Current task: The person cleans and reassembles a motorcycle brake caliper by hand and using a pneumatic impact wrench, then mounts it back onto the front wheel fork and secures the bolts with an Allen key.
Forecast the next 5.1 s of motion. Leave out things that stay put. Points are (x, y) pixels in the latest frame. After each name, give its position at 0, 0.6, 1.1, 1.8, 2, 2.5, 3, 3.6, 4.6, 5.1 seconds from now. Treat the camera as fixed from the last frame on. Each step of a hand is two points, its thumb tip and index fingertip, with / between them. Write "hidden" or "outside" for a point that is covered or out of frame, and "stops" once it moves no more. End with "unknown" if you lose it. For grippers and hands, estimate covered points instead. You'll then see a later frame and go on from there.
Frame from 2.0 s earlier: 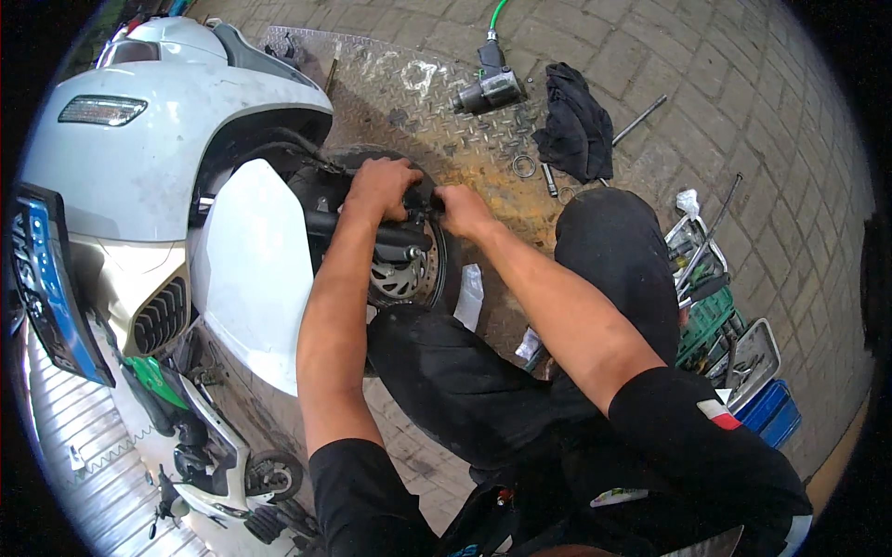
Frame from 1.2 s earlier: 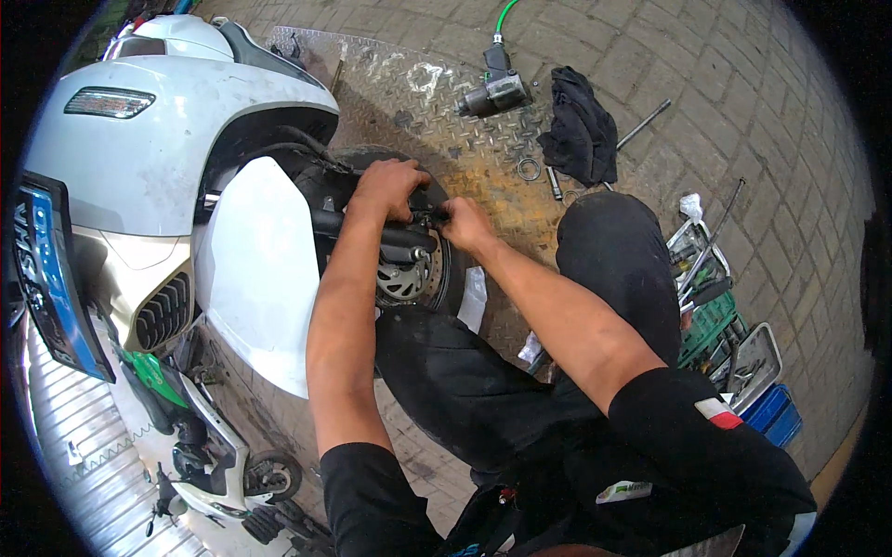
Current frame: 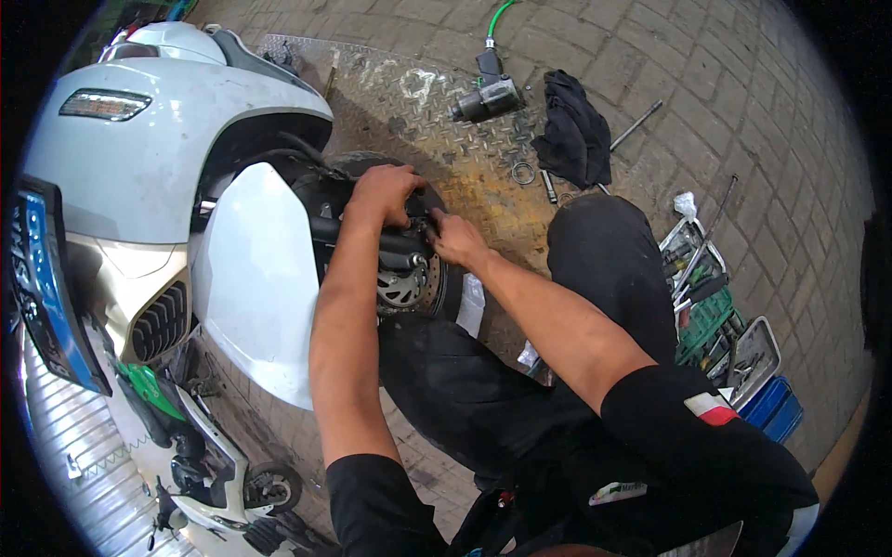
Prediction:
pneumatic impact wrench with green hose: (492, 97) (492, 97) (492, 97) (492, 97) (492, 97) (492, 105) (510, 136) (513, 149) (548, 313) (584, 334)
long steel socket: (548, 185) (548, 185) (548, 185) (482, 167) (382, 297) (271, 406) (292, 399) (258, 341) (442, 385) (400, 408)
black brake caliper: (418, 207) (416, 213) (392, 209) stops
left hand: (399, 220)/(420, 182) (400, 222)/(423, 183) (326, 261)/(300, 221) (431, 290)/(430, 260) (347, 310)/(374, 271) (275, 376)/(276, 389) (304, 366)/(297, 374) (273, 315)/(279, 330) (457, 388)/(432, 321) (366, 385)/(369, 385)
right hand: (428, 224)/(435, 219) (424, 226)/(436, 227) (499, 164)/(496, 143) (506, 208)/(490, 186) (485, 175)/(448, 157) (522, 91)/(485, 84) (548, 138)/(512, 104) (551, 154)/(528, 130) (626, 309)/(558, 305) (591, 395)/(573, 355)

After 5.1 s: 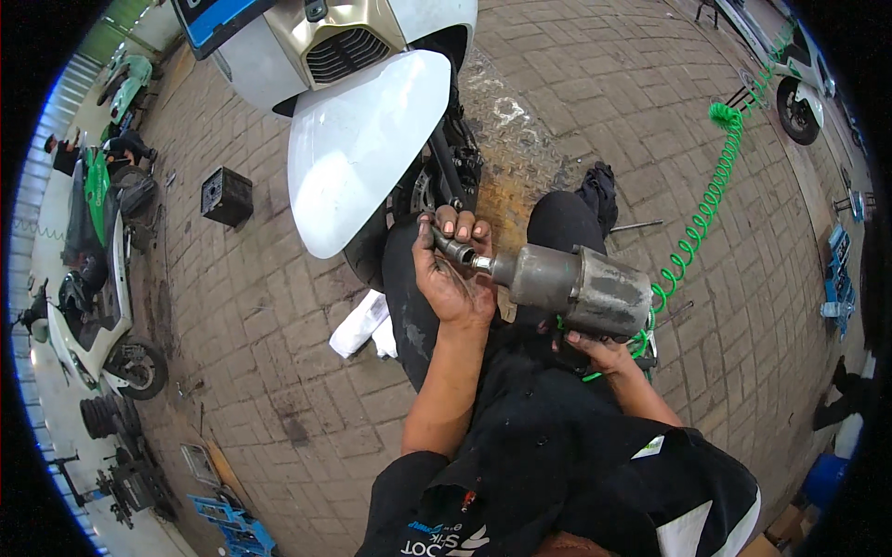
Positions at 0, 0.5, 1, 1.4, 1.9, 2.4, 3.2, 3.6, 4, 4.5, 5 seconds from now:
pneumatic impact wrench with green hose: (574, 290) (573, 298) (563, 320) (560, 326) (541, 330) (548, 328) (562, 190) (543, 196) (539, 208) stops
long steel socket: (452, 248) (445, 262) (439, 261) (439, 267) (425, 271) (436, 270) (497, 171) (481, 177) stops
left hand: (424, 225)/(432, 223) (415, 246)/(411, 235) (409, 240)/(411, 227) (410, 243)/(426, 235) (393, 258)/(407, 231) (400, 263)/(412, 226) (484, 162)/(510, 157) (469, 171)/(492, 163) (474, 168)/(486, 174) (477, 172)/(503, 169) (476, 171)/(502, 168)
right hand: (566, 336)/(559, 304) (561, 344)/(553, 315) (569, 337)/(555, 326) (566, 349)/(549, 338) (546, 369)/(531, 354) (546, 371)/(532, 354) (554, 219)/(559, 199) (538, 226)/(541, 199) (543, 228)/(537, 207) (545, 214)/(542, 196) (546, 222)/(543, 202)

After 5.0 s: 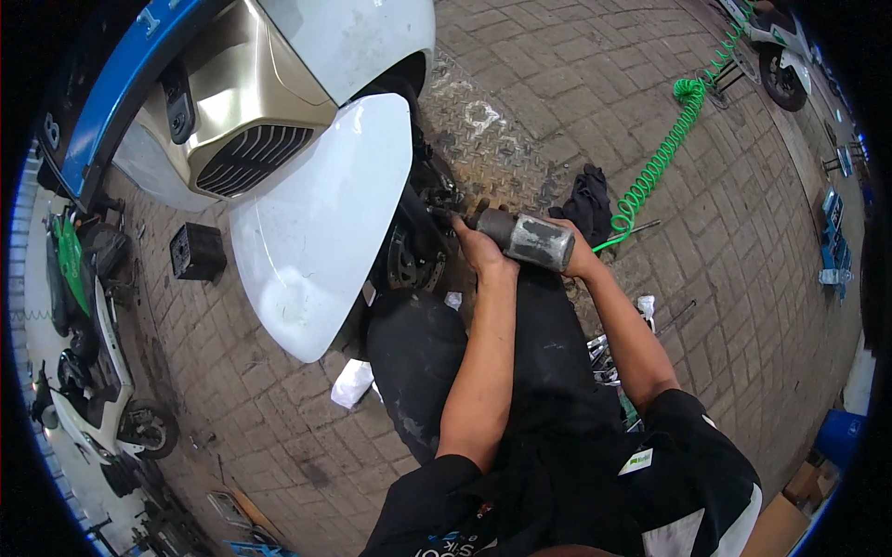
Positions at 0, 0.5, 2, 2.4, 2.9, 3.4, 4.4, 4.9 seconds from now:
pneumatic impact wrench with green hose: (527, 238) (529, 231) (549, 229) (539, 249) (533, 251) (534, 249) (548, 253) (581, 301)
long steel socket: (457, 216) (462, 212) (463, 215) (475, 240) (466, 237) (466, 234) (489, 235) (568, 266)
left hand: (454, 210)/(483, 200) (443, 203)/(474, 197) (477, 204)/(496, 197) (472, 232)/(489, 231) (468, 229)/(480, 232) (477, 220)/(491, 228) (486, 227)/(496, 239) (476, 218)/(488, 227)
right hand: (537, 256)/(531, 232) (534, 252)/(554, 218) (563, 249)/(549, 220) (545, 263)/(536, 242) (539, 263)/(532, 246) (550, 261)/(545, 247) (561, 267)/(554, 250) (595, 296)/(583, 283)

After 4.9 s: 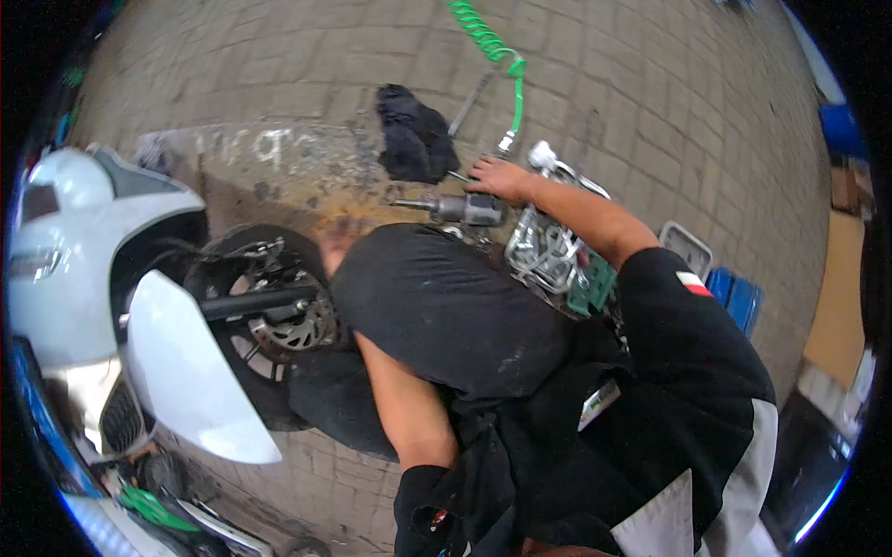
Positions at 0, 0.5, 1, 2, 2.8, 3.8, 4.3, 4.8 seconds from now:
pneumatic impact wrench with green hose: (470, 209) (485, 195) stops
blue metal toolbox: (734, 299) (734, 299) (734, 299) (732, 369) (736, 382) (717, 365) (714, 359) (714, 359)
left hand: (315, 233)/(335, 227) (184, 334)/(170, 321) (204, 317)/(181, 304) (254, 291)/(233, 280) (582, 299)/(578, 290) (587, 296)/(579, 287) stops
right hand: (487, 187)/(466, 185) (596, 234)/(602, 216) (631, 317)/(643, 302) (683, 376)/(708, 380) (673, 381)/(686, 372) (670, 405)/(681, 397) (668, 405)/(676, 396) (681, 402)/(685, 398)

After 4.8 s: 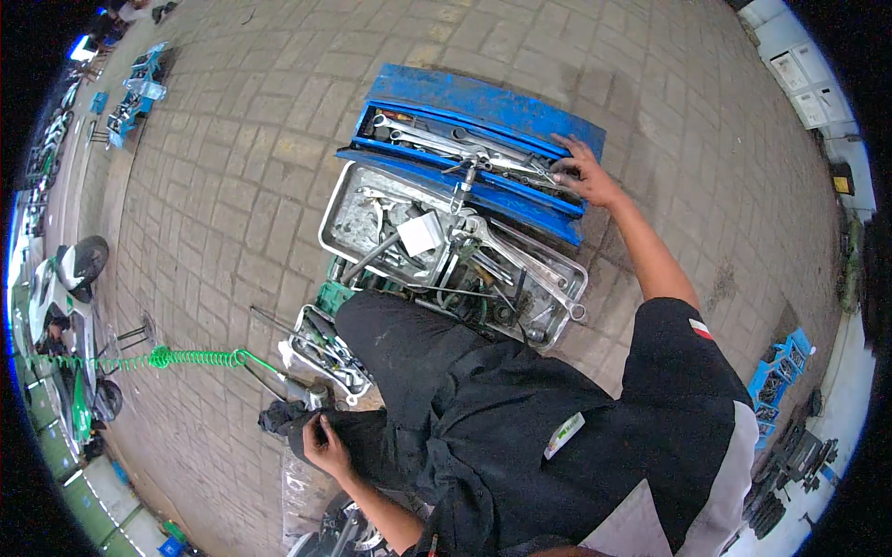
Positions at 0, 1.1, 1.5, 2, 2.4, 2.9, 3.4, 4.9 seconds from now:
small Allen key: hidden (411, 326) (448, 339) (458, 327) (467, 309) (513, 163) (535, 169) (535, 169)
small metal pin bolt: (319, 421) (403, 328) (437, 341) (447, 330) (443, 326) (406, 334) hidden hidden
left hand: (320, 418)/(318, 418) (410, 330)/(410, 327) (439, 340)/(441, 340) (450, 332)/(452, 329) (443, 325)/(452, 329) (406, 330)/(416, 335) (456, 268)/(449, 262) (504, 241)/(511, 215)
right hand: (553, 182)/(551, 172) (438, 334)/(418, 317) (462, 344)/(447, 334) (468, 336)/(452, 325) (476, 310)/(464, 297) (519, 178)/(514, 169) (545, 156)/(553, 117) (573, 178)/(547, 139)

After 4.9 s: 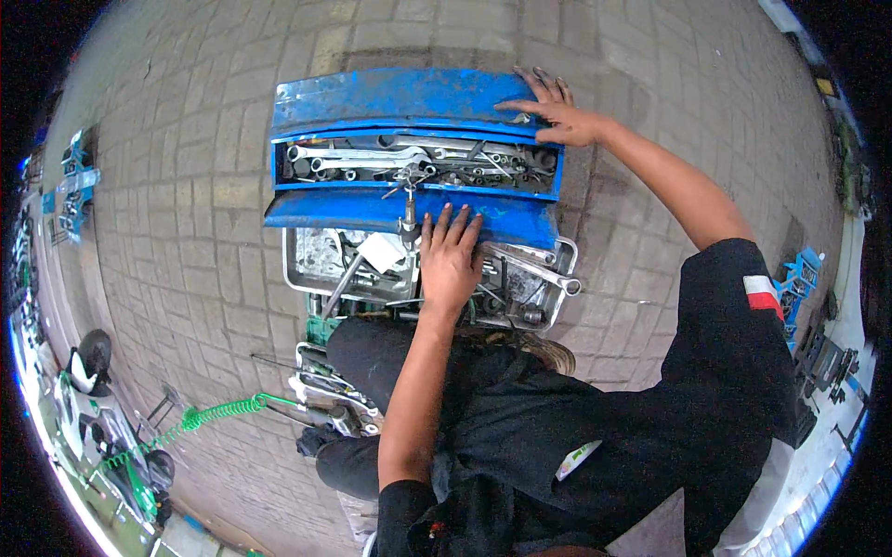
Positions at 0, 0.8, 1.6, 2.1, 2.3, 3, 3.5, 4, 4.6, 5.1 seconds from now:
small Allen key: (492, 162) hidden hidden (287, 472) (314, 539) outside (375, 526) (379, 529) (386, 532) (390, 538)
small metal pin bolt: hidden hidden hidden (355, 489) outside hidden hidden hidden hidden hidden
left hand: (476, 246)/(478, 216) (317, 435)/(309, 429) (345, 413)/(339, 408) (355, 495)/(351, 492) (394, 556)/outside outside outside outside (393, 527)/(385, 523) (398, 529)/(384, 527)
right hand: (543, 146)/(503, 107) (535, 167)/(526, 151) (533, 162)/(533, 149) (300, 470)/(282, 464) (319, 542)/(306, 540) outside (373, 531)/(374, 528) (381, 534)/(382, 530) (385, 534)/(385, 531) (387, 534)/(386, 537)

